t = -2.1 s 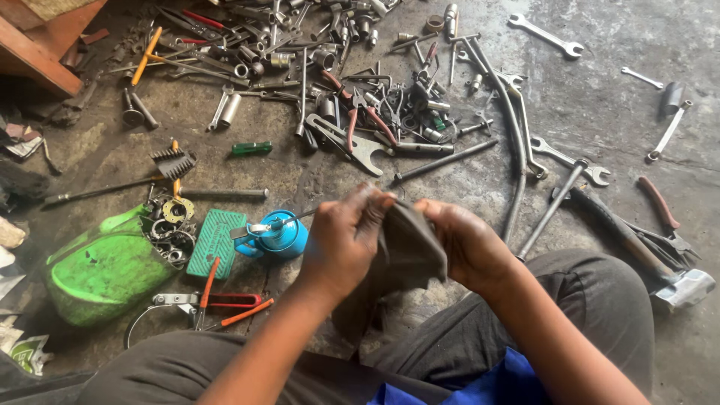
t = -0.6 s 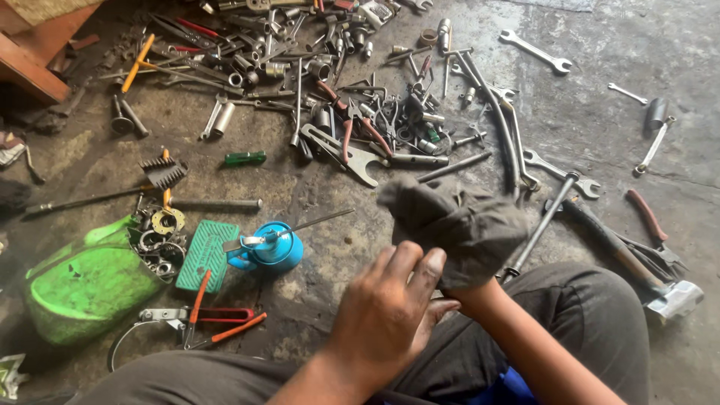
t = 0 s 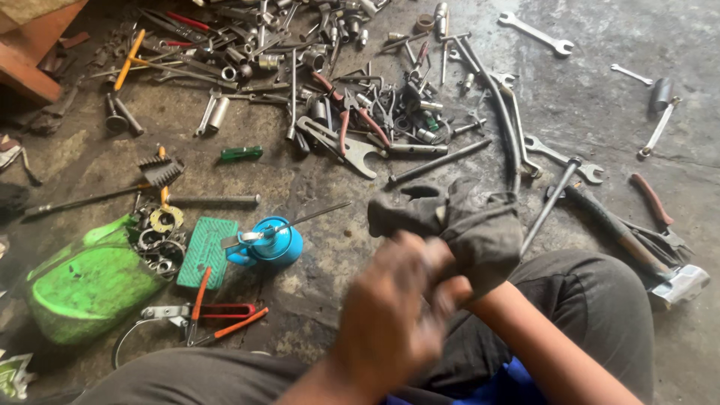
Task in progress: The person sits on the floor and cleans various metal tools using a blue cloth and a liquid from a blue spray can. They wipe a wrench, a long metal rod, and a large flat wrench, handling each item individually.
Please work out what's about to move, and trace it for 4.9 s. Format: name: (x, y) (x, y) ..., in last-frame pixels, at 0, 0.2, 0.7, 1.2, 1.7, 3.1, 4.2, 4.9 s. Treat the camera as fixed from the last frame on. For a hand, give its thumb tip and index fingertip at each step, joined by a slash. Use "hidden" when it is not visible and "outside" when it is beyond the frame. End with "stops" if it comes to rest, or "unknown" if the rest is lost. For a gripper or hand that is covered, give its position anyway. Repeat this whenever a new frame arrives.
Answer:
dark grey rag: (461, 231) (450, 235) (453, 244) (451, 286) (444, 283) (397, 266) (435, 237) (432, 230)
left hand: (462, 292)/(452, 271) (447, 284)/(439, 274) (440, 270)/(424, 242) (525, 398)/(533, 386) (372, 242)/(362, 256) (372, 218)/(383, 220) (428, 243)/(419, 221) (419, 238)/(413, 203)
right hand: (423, 243)/(403, 237) (425, 241)/(404, 236) (423, 243)/(403, 236) (421, 239)/(400, 231) (424, 291)/(401, 279) (384, 264)/(393, 214) (435, 216)/(440, 207) (441, 201)/(434, 189)

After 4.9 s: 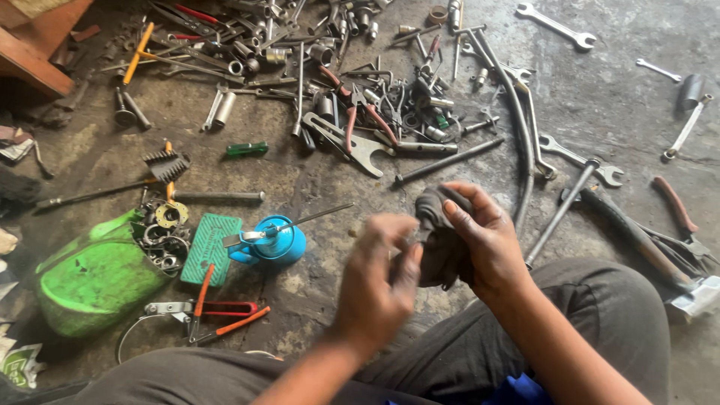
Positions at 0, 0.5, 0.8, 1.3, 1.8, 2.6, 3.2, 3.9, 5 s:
dark grey rag: (441, 239) (420, 251) (430, 247) (429, 261) (434, 297) (395, 272) (442, 242) (389, 249) (371, 253)
blue oil can with long spout: (277, 242) (277, 242) (277, 242) (277, 242) (277, 242) (277, 242) (277, 242) (248, 262) (250, 253)
left hand: (425, 249)/(419, 212) (415, 231)/(408, 222) (407, 222)/(400, 247) (405, 233)/(385, 207) (422, 291)/(383, 270) (385, 219)/(398, 254) (232, 249)/(229, 236) (223, 240)/(227, 241) (225, 242)/(227, 243)
right hand: (451, 209)/(444, 196) (409, 261)/(419, 228) (408, 259)/(415, 242) (432, 235)/(438, 213) (424, 266)/(416, 246) (405, 258)/(399, 235) (447, 191)/(436, 185) (387, 205)/(381, 201) (364, 210)/(359, 206)

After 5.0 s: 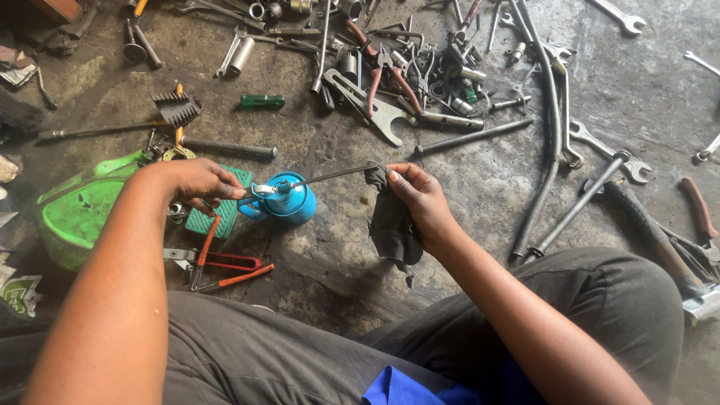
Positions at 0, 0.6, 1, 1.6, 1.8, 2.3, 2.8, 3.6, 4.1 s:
dark grey rag: (393, 219) (393, 219) (395, 220) (397, 220) (397, 222) (400, 221) (403, 220) (388, 223) (372, 219)
right hand: (392, 175)/(385, 171) (391, 176)/(388, 171) (394, 174)/(389, 170) (394, 175)/(391, 171) (394, 176)/(391, 171) (398, 175)/(394, 169) (400, 175)/(397, 171) (384, 184)/(379, 180) (376, 177)/(367, 168)

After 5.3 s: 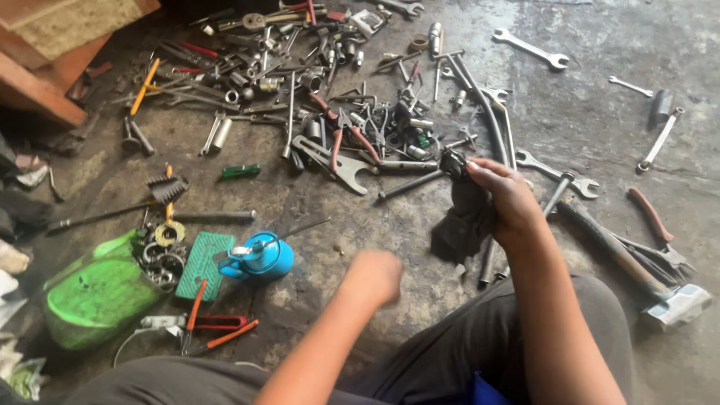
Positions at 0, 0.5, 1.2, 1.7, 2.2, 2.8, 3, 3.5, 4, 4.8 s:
dark grey rag: (464, 214) (461, 192) (465, 191) (472, 205) (472, 212) (406, 229) (379, 240) (379, 235) (400, 228) (397, 246)
large flat slotted wrench: (332, 162) (326, 160) (360, 212) (366, 327) outside (342, 248) (349, 246) (341, 250) (348, 250) (350, 255)
left hand: (386, 286)/(386, 282) (343, 176)/(348, 152) (380, 206)/(384, 200) (364, 294)/(374, 275) (398, 400)/outside (358, 251)/(368, 228) (368, 248)/(374, 238) (355, 263)/(370, 243) (359, 271)/(367, 255) (342, 262)/(364, 247)
right hand: (473, 167)/(467, 160) (477, 149)/(471, 144) (483, 149)/(474, 144) (498, 156)/(491, 152) (495, 164)/(486, 156) (402, 214)/(405, 191) (379, 234)/(370, 209) (379, 217)/(371, 208) (403, 214)/(389, 180) (392, 205)/(389, 193)

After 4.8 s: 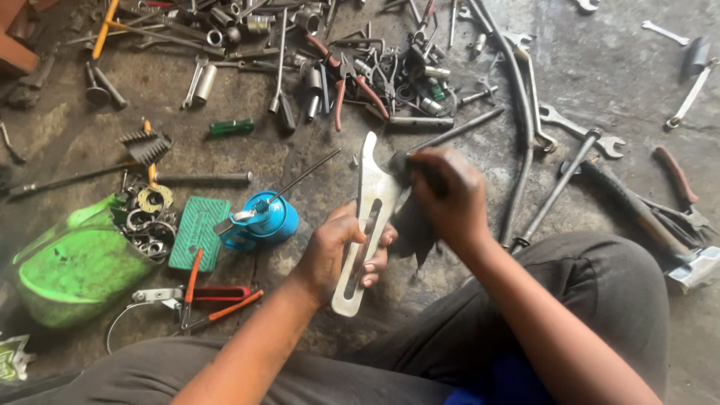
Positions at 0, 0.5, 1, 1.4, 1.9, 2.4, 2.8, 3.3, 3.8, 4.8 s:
dark grey rag: (414, 214) (407, 198) (389, 212) (403, 221) (401, 200) (406, 230) (432, 188) (429, 174) (384, 221) (405, 215)
large flat slotted wrench: (369, 223) (366, 216) (362, 210) (369, 216) (371, 229) (371, 233) (378, 215) (380, 196) (370, 188) (382, 195)
left hand: (360, 230)/(381, 215) (344, 183)/(385, 209) (346, 184)/(378, 206) (360, 192)/(388, 214) (372, 201)/(389, 235) (366, 200)/(391, 234) (376, 236)/(389, 205) (370, 229)/(380, 195) (346, 201)/(369, 190) (358, 210)/(376, 193)
right hand: (409, 172)/(407, 158) (401, 172)/(405, 166) (380, 227)/(377, 214) (398, 212)/(387, 166) (404, 212)/(423, 204) (389, 220)/(401, 209) (443, 142)/(439, 136) (429, 158)/(438, 136) (375, 213)/(369, 206) (414, 176)/(417, 169)

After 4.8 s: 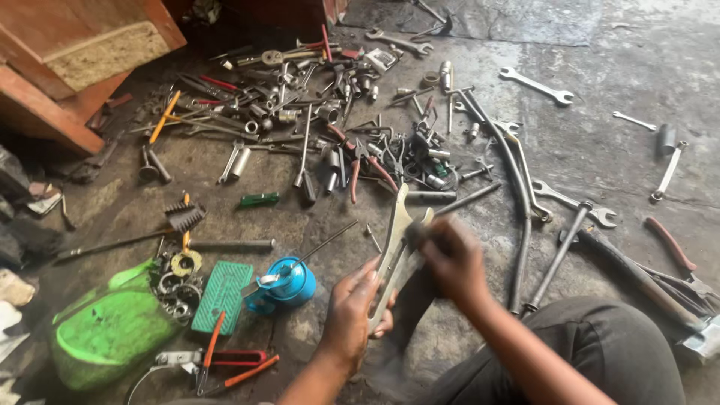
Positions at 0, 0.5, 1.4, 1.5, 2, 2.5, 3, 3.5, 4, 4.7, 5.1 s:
dark grey rag: (416, 276) (426, 255) (432, 279) (431, 288) (449, 281) (430, 266) (418, 268) (411, 247) (421, 262) (416, 262) (426, 272)
large flat slotted wrench: (393, 256) (392, 256) (403, 292) (406, 289) (420, 291) (393, 249) (390, 253) (385, 238) (387, 241) (389, 248) (396, 250)
left hand: (371, 272)/(387, 255) (371, 273)/(391, 256) (384, 301)/(405, 290) (385, 303)/(404, 290) (391, 306)/(410, 293) (368, 267)/(395, 261) (369, 271)/(395, 263) (362, 263)/(381, 249) (362, 264)/(384, 252) (364, 268)/(385, 258) (374, 272)/(396, 259)
right hand: (423, 238)/(425, 232) (419, 246)/(419, 241) (424, 244)/(423, 240) (421, 248)/(422, 243) (450, 229)/(445, 215) (424, 239)/(421, 231) (409, 244)/(406, 240) (398, 224)/(401, 216) (407, 217)/(412, 203) (390, 267)/(390, 264) (406, 249)/(408, 242)

